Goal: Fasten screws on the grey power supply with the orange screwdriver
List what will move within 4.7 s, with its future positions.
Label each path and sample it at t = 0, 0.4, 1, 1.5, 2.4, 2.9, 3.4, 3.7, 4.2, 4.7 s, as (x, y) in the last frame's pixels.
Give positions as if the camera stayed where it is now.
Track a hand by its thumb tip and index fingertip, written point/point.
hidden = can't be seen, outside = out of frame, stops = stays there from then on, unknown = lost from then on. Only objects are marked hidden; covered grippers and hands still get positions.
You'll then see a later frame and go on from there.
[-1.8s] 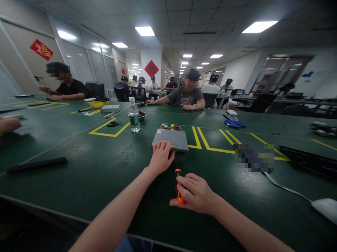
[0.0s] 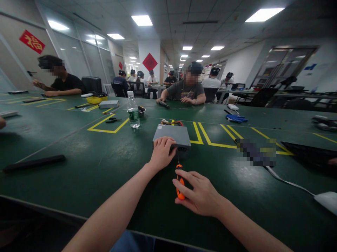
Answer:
orange and black screwdriver: (180, 176) (180, 177) (186, 174) (188, 174) (204, 173) (194, 176) (199, 174) (196, 177) (198, 175) (195, 179)
right hand: (177, 200)/(175, 184) (178, 199)/(175, 184) (187, 181)/(183, 177) (187, 177)/(187, 176) (202, 174)/(203, 175) (190, 181)/(190, 178) (197, 180)/(195, 173) (198, 186)/(194, 183) (197, 180)/(201, 182) (194, 176)/(195, 182)

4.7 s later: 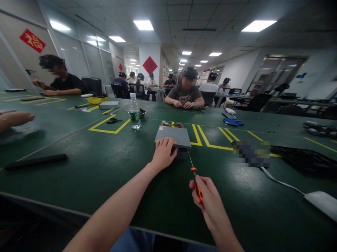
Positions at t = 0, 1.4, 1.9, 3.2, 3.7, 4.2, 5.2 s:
orange and black screwdriver: (195, 178) (194, 175) (195, 176) (184, 177) (183, 175) stops
right hand: (195, 174)/(196, 181) (194, 171)/(192, 173) (193, 172)/(191, 171) (185, 171)/(179, 173) (184, 169)/(178, 171) stops

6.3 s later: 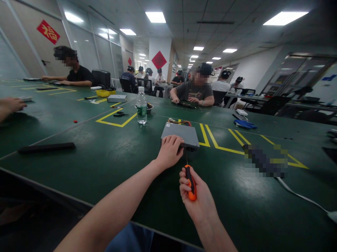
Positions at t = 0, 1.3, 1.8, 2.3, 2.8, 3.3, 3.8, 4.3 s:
orange and black screwdriver: (189, 175) (187, 176) (188, 176) (187, 176) (200, 181) stops
right hand: (189, 171)/(186, 170) (189, 170)/(184, 170) (188, 169)/(185, 170) (188, 170)/(182, 170) (200, 174)/(194, 175) (199, 173)/(194, 175) (200, 173)/(194, 171) (200, 174)/(196, 172)

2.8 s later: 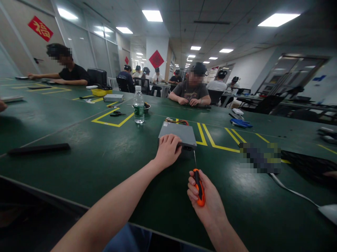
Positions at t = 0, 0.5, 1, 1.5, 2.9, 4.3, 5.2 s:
left hand: (180, 147)/(181, 143) (180, 147)/(181, 143) (180, 147)/(181, 143) (180, 147)/(181, 143) (180, 147)/(181, 143) (181, 148)/(183, 143) (199, 165)/(201, 165)

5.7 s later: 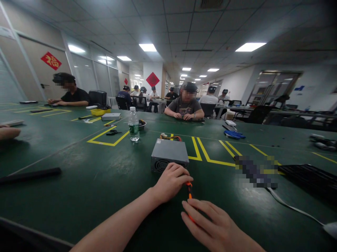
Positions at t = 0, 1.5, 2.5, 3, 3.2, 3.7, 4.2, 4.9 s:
orange and black screwdriver: (190, 194) (185, 197) (179, 194) (177, 194) (177, 194) (175, 194) (175, 194) (177, 193)
left hand: (187, 179)/(192, 178) (171, 165)/(172, 156) stops
right hand: (197, 226)/(183, 218) (184, 224)/(177, 206) (181, 220)/(176, 206) (178, 222)/(173, 205) (179, 226)/(171, 203) (177, 224)/(169, 207) (178, 222)/(169, 211) (180, 216)/(176, 209)

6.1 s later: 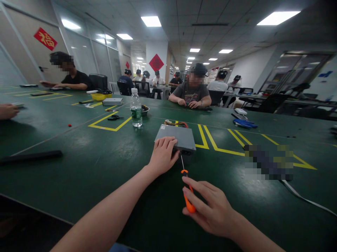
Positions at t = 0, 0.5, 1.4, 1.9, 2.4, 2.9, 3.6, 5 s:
orange and black screwdriver: (186, 181) (186, 182) (185, 182) (185, 182) (185, 183) (183, 184) (187, 183) (193, 185)
right hand: (187, 207)/(182, 193) (186, 210)/(182, 196) (185, 210)/(184, 200) (185, 211)/(184, 199) (186, 206)/(183, 197) (182, 212)/(178, 193) (185, 212)/(184, 195) (194, 214)/(188, 195)

